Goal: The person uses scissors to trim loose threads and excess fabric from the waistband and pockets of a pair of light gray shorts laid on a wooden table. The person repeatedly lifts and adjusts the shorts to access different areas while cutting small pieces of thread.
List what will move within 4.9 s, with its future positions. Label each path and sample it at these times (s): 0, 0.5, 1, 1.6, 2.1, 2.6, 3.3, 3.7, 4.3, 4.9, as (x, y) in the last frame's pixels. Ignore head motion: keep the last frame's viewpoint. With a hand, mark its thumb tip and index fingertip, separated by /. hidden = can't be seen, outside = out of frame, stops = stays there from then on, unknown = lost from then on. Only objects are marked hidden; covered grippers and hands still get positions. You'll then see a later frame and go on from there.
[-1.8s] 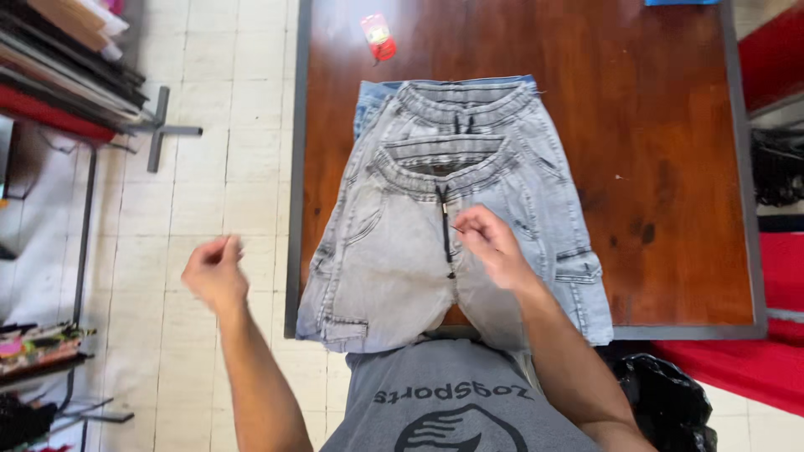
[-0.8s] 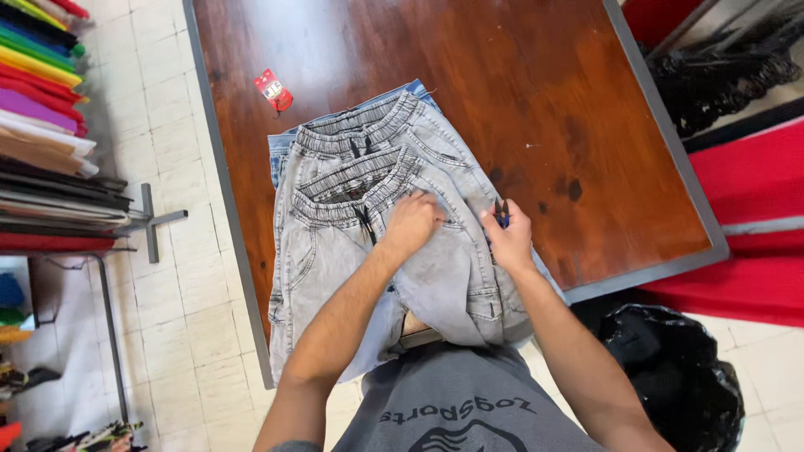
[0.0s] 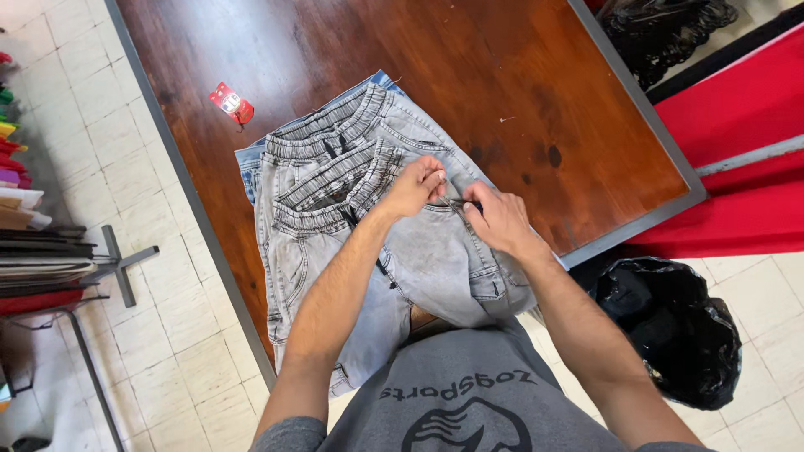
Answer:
light gray denim shorts: (383, 257) (383, 254) (381, 248) (374, 255) (374, 255) (377, 258) (377, 256) (370, 259) (368, 245) (390, 257)
blue-handled thread snips: (467, 203) (464, 200) (463, 196) (500, 168) (515, 154) (514, 150) (514, 150) (514, 150) (514, 150) (527, 158)
left hand: (443, 173)/(446, 174) (449, 176)/(450, 174) (446, 174)/(448, 172) (340, 94)/(334, 92) (248, 103)/(244, 97) (350, 208)/(335, 193) (258, 238)/(211, 267) (242, 230)/(199, 263) (261, 220)/(233, 247) (354, 227)/(352, 233)
right hand: (466, 207)/(467, 198) (459, 210)/(461, 200) (458, 212)/(457, 196) (502, 171)/(497, 167) (508, 154)/(512, 149) (394, 175)/(386, 156) (454, 129)/(481, 121) (473, 116)/(502, 119) (444, 121)/(479, 119) (437, 144)/(440, 134)

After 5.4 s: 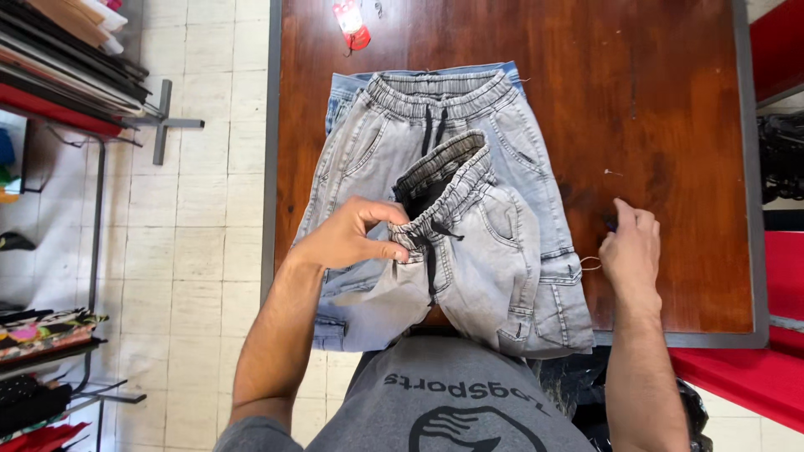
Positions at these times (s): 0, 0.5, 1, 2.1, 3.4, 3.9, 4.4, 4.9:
light gray denim shorts: (446, 257) (437, 261) (401, 286) (415, 272) stops
blue-handled thread snips: (612, 226) (562, 196) (482, 221) (472, 237) (448, 252) stops
left hand: (408, 259)/(405, 240) (416, 235)/(409, 239) (401, 257)/(386, 259) (420, 244)/(407, 257) (412, 255)/(423, 262) (410, 254)/(419, 261) (411, 258)/(414, 266) (412, 257)/(411, 266)
right hand: (611, 235)/(619, 202) (562, 211)/(550, 190) (439, 219)/(446, 229) (433, 238)/(434, 235) (438, 261)/(439, 238) (438, 261)/(437, 239) (439, 262)/(442, 246) (441, 264)/(444, 243)

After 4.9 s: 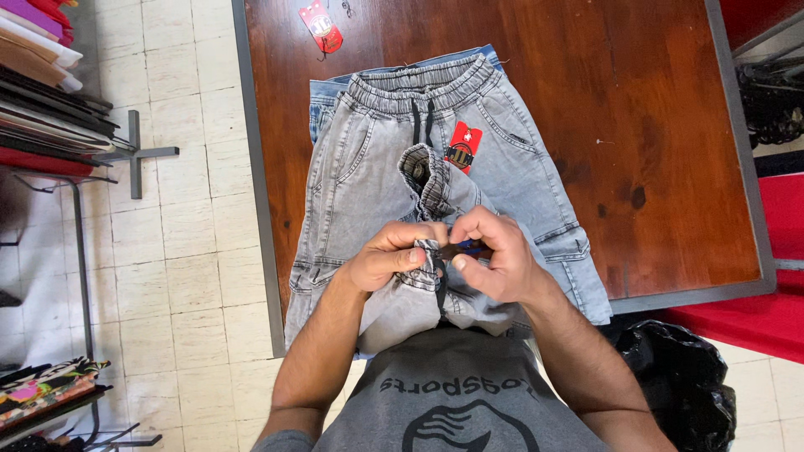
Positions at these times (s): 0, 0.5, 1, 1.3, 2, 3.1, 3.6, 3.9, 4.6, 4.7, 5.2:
light gray denim shorts: (433, 270) (420, 262) (431, 260) (426, 262) (421, 260) (417, 255) (425, 261) (426, 260) (417, 260) stops
blue-handled thread snips: (460, 250) (454, 205) (486, 202) (493, 190) (483, 192) (516, 172) (555, 197) (574, 209) (501, 204) (476, 209) (453, 191)
left hand: (426, 256)/(425, 265) (401, 241)/(394, 238) (416, 216)/(420, 214) (442, 219)/(422, 236) (366, 203)/(342, 196) (355, 222)/(331, 225) (361, 236)/(334, 229) (305, 246)/(291, 231) (388, 225)/(379, 217) (394, 218)/(394, 216) (383, 204)/(381, 213)
right hand: (455, 258)/(455, 237) (432, 219)/(414, 185) (451, 218)/(456, 211) (462, 207)/(467, 208) (472, 200)/(482, 187) (493, 157)/(511, 172) (483, 223)/(505, 209) (561, 209)/(567, 204) (497, 207)/(501, 191) (478, 209)/(479, 200) (446, 193)/(449, 185)

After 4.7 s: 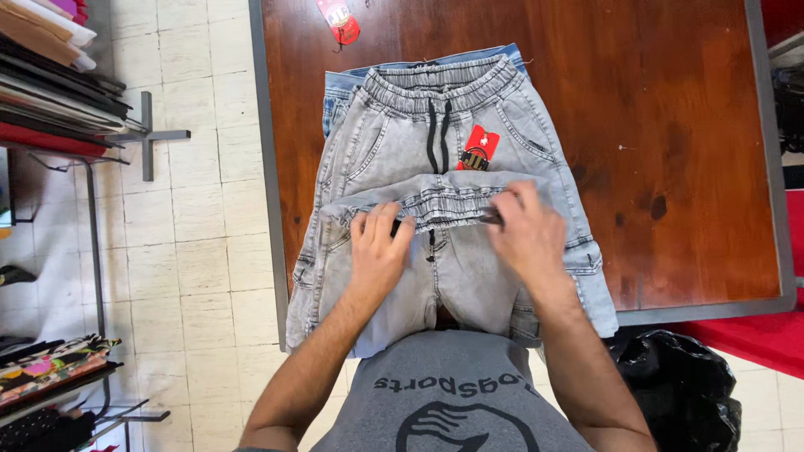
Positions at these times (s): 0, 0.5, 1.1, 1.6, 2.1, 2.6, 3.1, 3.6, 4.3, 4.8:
blue-handled thread snips: (494, 216) (471, 196) (472, 228) (448, 241) (468, 245) (458, 244) (459, 246) (470, 246) (470, 242) (488, 246)
left hand: (409, 222)/(410, 220) (399, 207)/(396, 215) (398, 215)/(406, 220) (388, 212)/(398, 212) (428, 214)/(404, 242) (437, 236)/(419, 260) (437, 242)/(420, 263) (431, 250)/(416, 278) (426, 257)/(413, 285) (423, 242)/(408, 264)
right hand: (495, 216)/(497, 207) (463, 198)/(466, 190) (452, 224)/(472, 217) (445, 228)/(435, 224) (447, 249)/(450, 226) (455, 248)/(453, 233) (452, 250)/(454, 238) (461, 252)/(466, 237) (459, 249)/(467, 236) (461, 250)/(479, 228)

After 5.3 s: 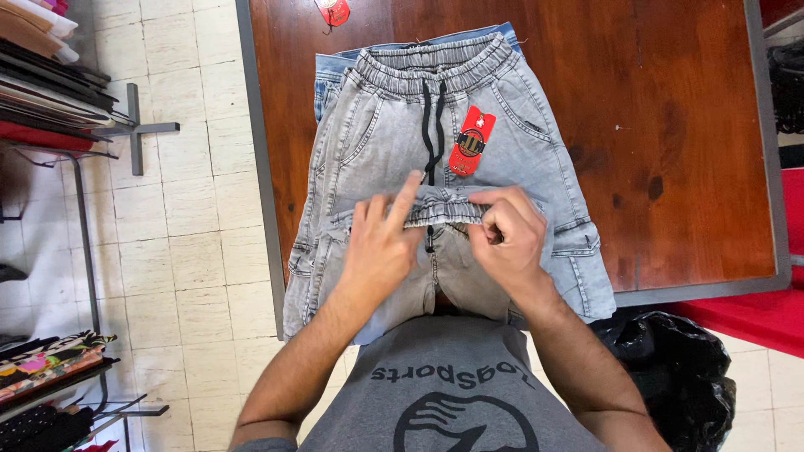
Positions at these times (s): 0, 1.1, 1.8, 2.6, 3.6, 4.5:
light gray denim shorts: (433, 264) (438, 262) (438, 261) (425, 245) (431, 241) (429, 225)
blue-handled thread snips: (492, 234) (455, 216) (456, 223) (553, 179) (607, 175) (607, 175)
left hand: (420, 224)/(418, 236) (440, 221)/(423, 242) (440, 226)/(427, 246) (346, 188)/(354, 165) (380, 176)/(364, 160) (327, 118)/(314, 141)
right hand: (477, 216)/(494, 239) (462, 223)/(453, 227) (457, 227)/(459, 234) (534, 182)/(545, 181) (492, 168)/(477, 145) (500, 133)/(524, 117)

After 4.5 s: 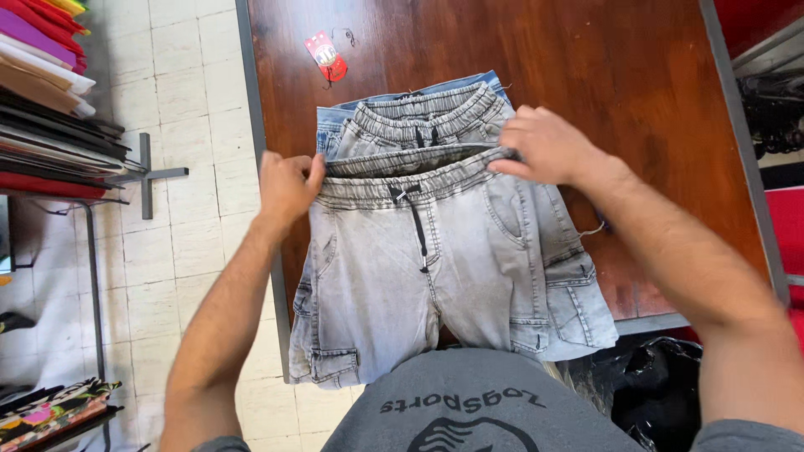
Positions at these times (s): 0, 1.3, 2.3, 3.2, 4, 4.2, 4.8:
light gray denim shorts: (427, 257) (435, 254) (431, 280) (435, 280) (424, 274) (428, 267) (422, 262)
left hand: (326, 160)/(315, 181) (305, 354)/(318, 344) (307, 325)/(308, 326) (405, 312)/(385, 270) (412, 271)/(405, 274) (437, 287)/(431, 285) (379, 274)/(384, 283)
right hand: (490, 167)/(511, 152) (552, 298)/(578, 285) (610, 320)/(574, 239) (464, 331)/(473, 264) (477, 278)/(472, 277) (472, 284)/(470, 291) (596, 188)/(607, 181)

